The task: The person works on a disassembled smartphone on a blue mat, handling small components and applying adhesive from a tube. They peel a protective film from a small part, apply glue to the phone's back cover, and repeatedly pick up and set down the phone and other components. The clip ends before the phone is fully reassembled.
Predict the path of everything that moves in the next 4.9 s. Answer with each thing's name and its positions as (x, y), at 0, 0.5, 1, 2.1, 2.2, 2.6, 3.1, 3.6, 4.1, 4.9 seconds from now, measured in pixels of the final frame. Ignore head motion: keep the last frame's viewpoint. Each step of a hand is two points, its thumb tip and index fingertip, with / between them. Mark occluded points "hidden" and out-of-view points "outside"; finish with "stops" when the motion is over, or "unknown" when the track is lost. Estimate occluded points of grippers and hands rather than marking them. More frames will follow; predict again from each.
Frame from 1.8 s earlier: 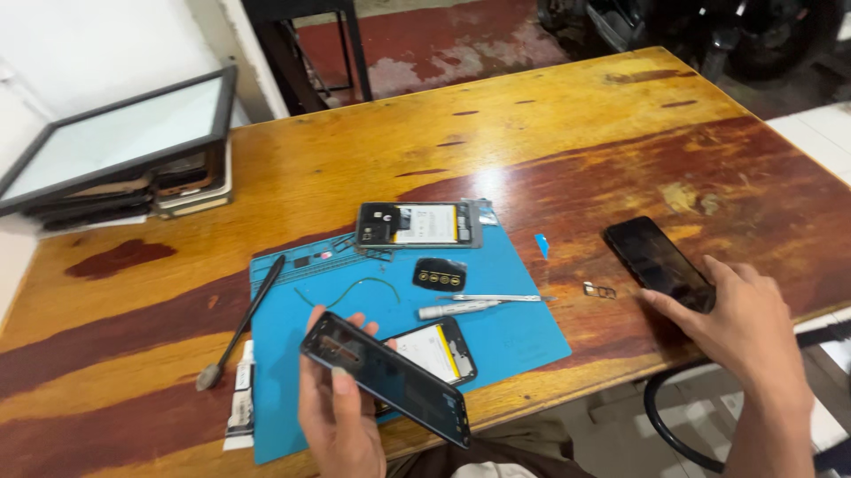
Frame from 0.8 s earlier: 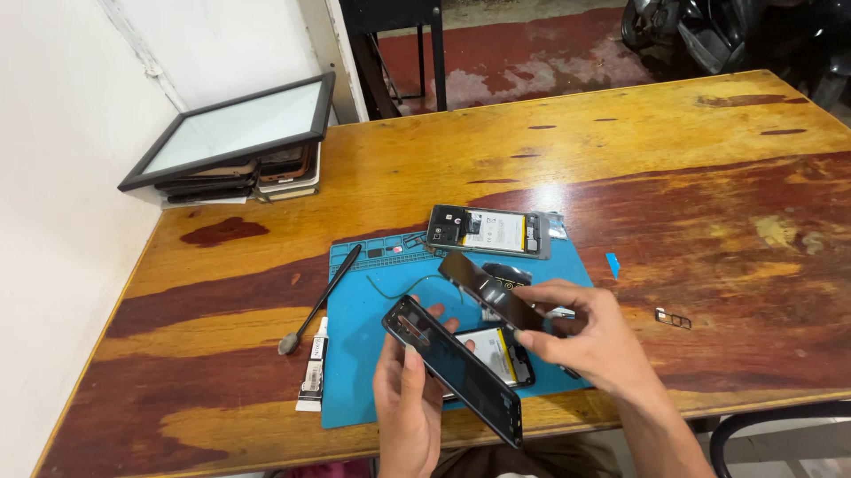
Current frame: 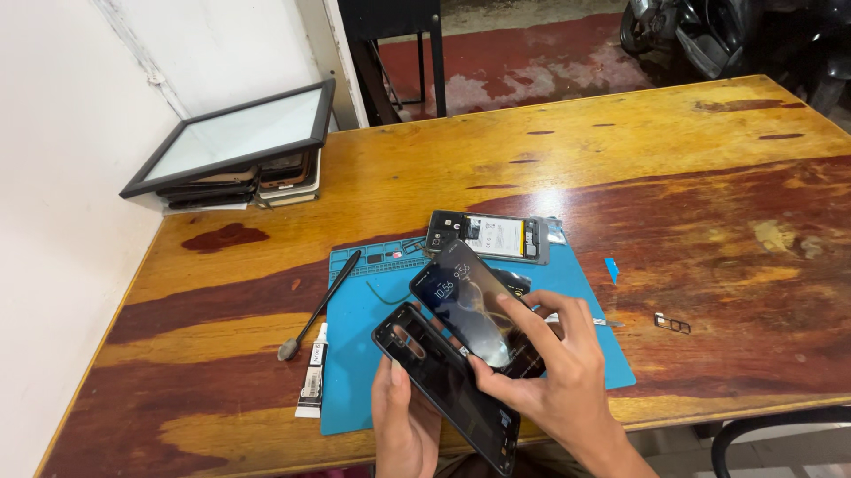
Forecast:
black smartphone with exposed back: (476, 311) (479, 309) (515, 313) (493, 335) (491, 337) (483, 341) (450, 352) (434, 356) (426, 392) (433, 368)
black phone back cover: (447, 385) (447, 387) (446, 379) (451, 382) (451, 381) (450, 386) (432, 382) (424, 384) (426, 389) (430, 397)
left hand: (396, 363)/(419, 323) (394, 363)/(420, 322) (395, 354)/(413, 309) (403, 350)/(430, 325) (402, 351)/(429, 324) (408, 349)/(427, 323) (414, 347)/(425, 308) (413, 354)/(415, 304) (386, 366)/(389, 327) (360, 384)/(397, 325)
right hand: (480, 360)/(504, 298) (482, 360)/(502, 301) (542, 325)/(514, 294) (513, 341)/(488, 324) (508, 342)/(484, 325) (497, 346)/(477, 335) (469, 393)/(468, 339) (440, 429)/(447, 355) (433, 456)/(433, 391) (468, 412)/(469, 373)

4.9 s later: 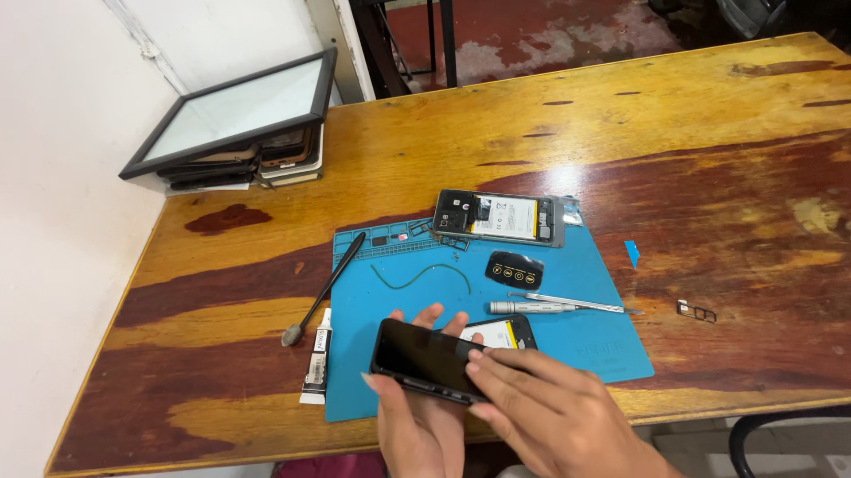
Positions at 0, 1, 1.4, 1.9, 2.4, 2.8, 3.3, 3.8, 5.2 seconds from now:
black smartphone with exposed back: (439, 361) (491, 320) (573, 235) (488, 245) (501, 265) (510, 277) (506, 276) (514, 276) (514, 276)
black phone back cover: (436, 388) (464, 366) (450, 368) (439, 358) (435, 363) (438, 362) (443, 368) (457, 377) (460, 376)
left hand: (362, 376)/(402, 313) (428, 364)/(403, 315) (405, 374)/(385, 318) (389, 371)/(372, 315) (378, 373)/(368, 319) (382, 370)/(371, 317) (391, 375)/(379, 314) (414, 391)/(399, 314) (425, 384)/(407, 310)
right hand: (476, 407)/(477, 367) (545, 336)/(545, 319) (620, 226)/(621, 221) (508, 254)/(510, 240) (531, 289)/(523, 264) (548, 310)/(527, 287) (519, 305)/(510, 284) (464, 341)/(451, 340) (464, 340)/(461, 344)

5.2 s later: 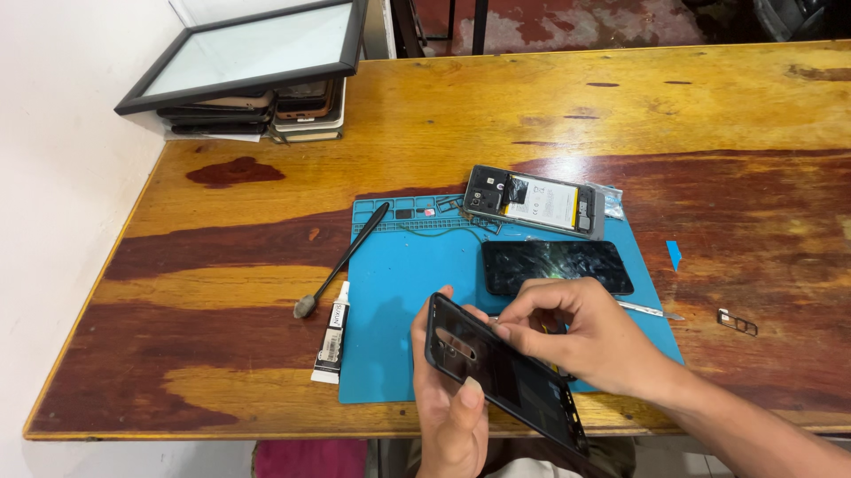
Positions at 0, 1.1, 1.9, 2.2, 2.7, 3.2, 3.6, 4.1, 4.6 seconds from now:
black phone back cover: (505, 374) (506, 373) (427, 387) (421, 382) (449, 367) (494, 361) (490, 364) (439, 379) (442, 377)
white glue tube: (332, 336) (332, 336) (332, 336) (332, 336) (332, 336) (332, 336) (332, 336) (332, 336) (362, 245)
left hand: (475, 382)/(441, 294) (477, 379)/(444, 293) (362, 413)/(354, 317) (356, 407)/(350, 316) (388, 390)/(377, 300) (455, 377)/(418, 292) (450, 370)/(420, 291) (379, 420)/(361, 319) (382, 407)/(375, 310)
right hand: (506, 333)/(500, 337) (504, 338)/(499, 325) (543, 358)/(536, 342) (552, 363)/(538, 343) (600, 336)/(602, 326) (609, 343)/(603, 328) (580, 315)/(591, 296) (363, 325)/(310, 330) (376, 260)/(364, 250)

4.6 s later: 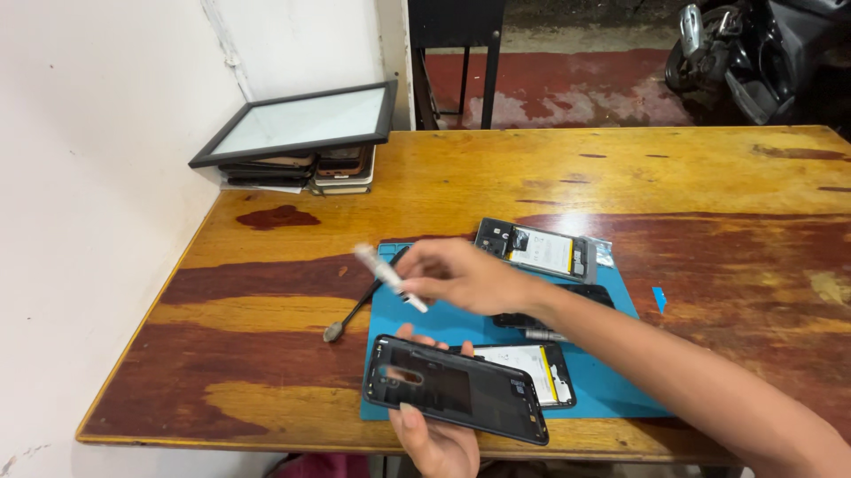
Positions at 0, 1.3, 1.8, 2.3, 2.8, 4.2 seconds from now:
black phone back cover: (455, 389) (515, 383) (484, 351) (472, 359) (459, 363) (465, 352)
white glue tube: (391, 278) (539, 269) (567, 242) (562, 252) (566, 256) (515, 343)
left hand: (406, 407)/(399, 333) (459, 340)/(521, 319) (463, 357)/(443, 322) (461, 399)/(430, 335) (458, 397)/(407, 336) (474, 355)/(469, 372)
right hand: (403, 289)/(392, 281) (536, 274)/(519, 286) (562, 238)/(544, 250) (552, 250)/(537, 260) (557, 257)/(548, 269) (524, 353)/(497, 340)

